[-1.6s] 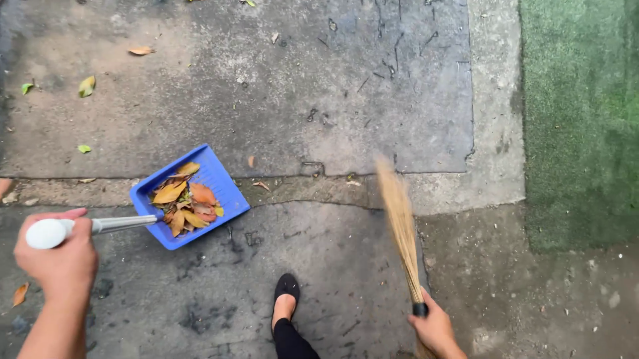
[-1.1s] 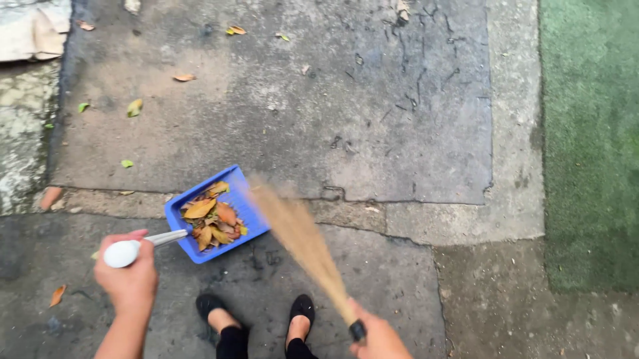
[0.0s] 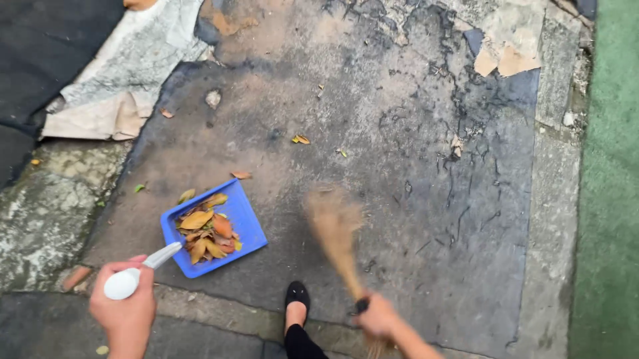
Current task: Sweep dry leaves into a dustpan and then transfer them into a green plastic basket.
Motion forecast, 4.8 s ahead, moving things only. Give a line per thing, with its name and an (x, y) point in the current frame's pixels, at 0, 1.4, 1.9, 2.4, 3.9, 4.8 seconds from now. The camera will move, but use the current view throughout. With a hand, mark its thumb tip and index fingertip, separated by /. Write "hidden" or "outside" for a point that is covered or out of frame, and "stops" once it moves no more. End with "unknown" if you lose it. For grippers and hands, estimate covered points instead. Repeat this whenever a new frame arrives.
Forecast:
blue dustpan with long white handle: (213, 227) hidden outside outside outside outside
stick broom: (342, 259) (242, 288) (237, 311) outside outside outside
pile of dry leaves: (207, 232) hidden outside outside outside outside
right hand: (362, 316)/(364, 305) (327, 329)/(299, 291) (325, 344)/(292, 306) outside outside outside

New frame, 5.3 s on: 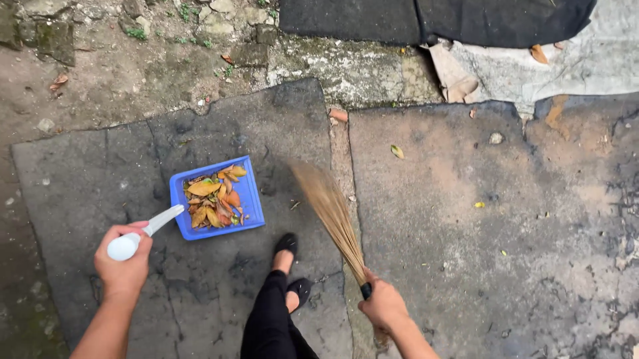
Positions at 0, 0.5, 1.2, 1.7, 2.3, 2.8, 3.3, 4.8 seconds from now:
blue dustpan with long white handle: (216, 197) (194, 221) (331, 197) (534, 132) (562, 87) (554, 89) (551, 115) (586, 92)
stick broom: (336, 227) (296, 241) (468, 226) (624, 308) outside outside (633, 199) (556, 182)
pile of dry leaves: (213, 200) (189, 223) (324, 199) (526, 132) (557, 83) (551, 87) (549, 114) (582, 92)
left hand: (147, 236)/(140, 235) (134, 256)/(124, 256) (287, 174)/(281, 170) (512, 57)/(513, 51) (562, 23)/(561, 17) (534, 38)/(537, 23) (529, 78)/(529, 77) (560, 75)/(560, 66)
right hand: (362, 306)/(363, 267) (313, 308)/(321, 269) (442, 288)/(436, 277) (583, 321)/(578, 323) outside outside (636, 241)/(631, 236) (569, 243)/(568, 231)

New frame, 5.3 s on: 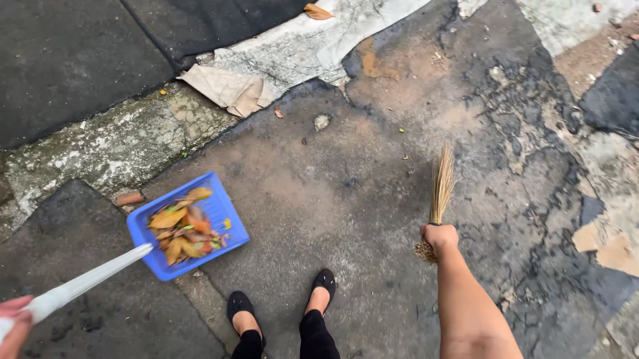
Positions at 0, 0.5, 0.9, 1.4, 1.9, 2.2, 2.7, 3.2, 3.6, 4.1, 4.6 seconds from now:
blue dustpan with long white handle: (188, 225) (159, 239) (129, 253) (107, 269) (163, 189) (175, 162) (183, 138) outside outside outside outside
stick broom: (439, 197) (273, 259) (251, 256) (225, 268) (296, 177) (332, 168) (292, 104) outside outside outside outside
pile of dry leaves: (184, 230) (156, 244) (125, 259) (103, 276) (160, 195) (174, 167) (181, 144) outside outside outside outside
right hand: (421, 234)/(429, 234) (327, 328)/(323, 294) (293, 308)/(290, 277) (291, 314)/(283, 281) (340, 225)/(338, 203) (366, 231)/(364, 205) (347, 165)/(342, 137) outside outside outside outside

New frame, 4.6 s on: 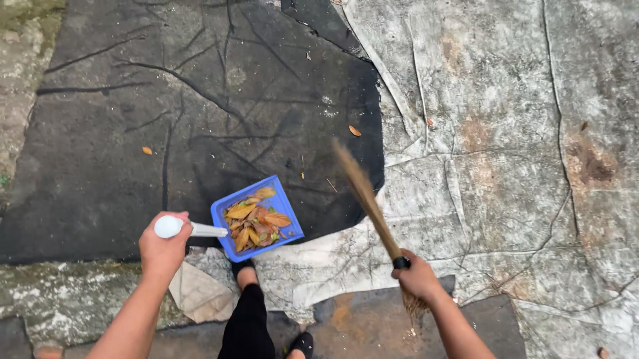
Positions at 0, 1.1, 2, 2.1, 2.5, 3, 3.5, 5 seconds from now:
blue dustpan with long white handle: (257, 218) (235, 133) (211, 128) (201, 130) (140, 144) (57, 188) (40, 194) (192, 151)
stick broom: (375, 217) (347, 147) (265, 177) (265, 171) (265, 139) (168, 156) (194, 164) (256, 114)
pile of dry leaves: (255, 222) (232, 136) (206, 131) (198, 131) (134, 148) (52, 193) (35, 199) (183, 152)
left hand: (189, 223)/(186, 219) (173, 141)/(169, 136) (162, 145)/(157, 142) (149, 150)/(144, 148) (35, 193)/(29, 191) outside outside (97, 137)/(88, 135)
right hand: (394, 274)/(400, 251) (367, 205)/(370, 188) (315, 221)/(308, 202) (317, 219)/(309, 196) (285, 178)/(285, 164) (203, 194)/(203, 178) (232, 202)/(230, 183) (262, 220)/(283, 189)

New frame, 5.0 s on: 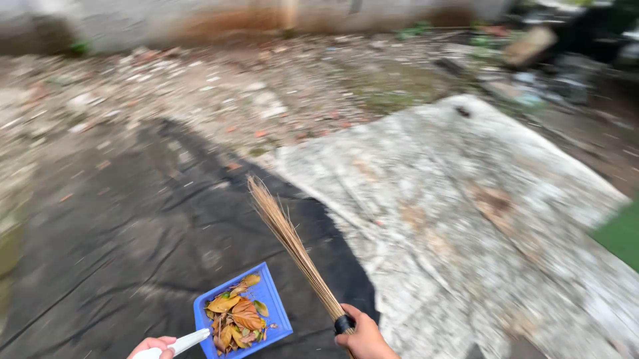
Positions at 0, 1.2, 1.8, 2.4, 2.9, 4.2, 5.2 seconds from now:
blue dustpan with long white handle: (243, 313) outside hidden hidden hidden hidden hidden
stick broom: (301, 257) outside hidden hidden hidden hidden hidden
pile of dry leaves: (236, 318) outside hidden hidden hidden hidden hidden
left hand: (163, 336)/(155, 338) outside unknown
right hand: (340, 340)/(341, 307) outside unknown

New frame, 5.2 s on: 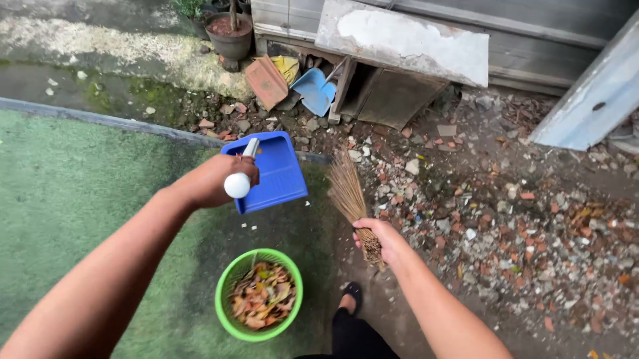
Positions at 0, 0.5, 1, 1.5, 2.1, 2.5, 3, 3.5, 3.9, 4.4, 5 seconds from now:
blue dustpan with long white handle: (266, 173) (187, 101) (203, 95) (241, 93) (233, 106) (233, 106) hidden hidden hidden hidden hidden
stick broom: (352, 204) (266, 158) (254, 159) (278, 132) (289, 130) (289, 130) hidden hidden hidden hidden hidden
green plastic basket: (260, 294) (260, 294) (260, 294) (260, 294) (260, 294) (158, 264) (91, 321) outside outside hidden hidden
pile of dry leaves: (262, 296) (262, 296) (262, 296) (262, 296) (262, 296) (148, 240) (62, 310) outside outside hidden hidden
left hand: (247, 189)/(249, 186) (191, 107)/(203, 103) (230, 104)/(241, 102) (266, 104)/(257, 81) (171, 269)/(159, 266) (150, 319)/(114, 352) outside outside unknown
right hand: (356, 225)/(356, 229) (274, 156)/(269, 165) (272, 151)/(264, 150) (312, 112)/(306, 123) (203, 217)/(202, 214) (189, 235)/(182, 223) (127, 268)/(118, 266) outside unknown

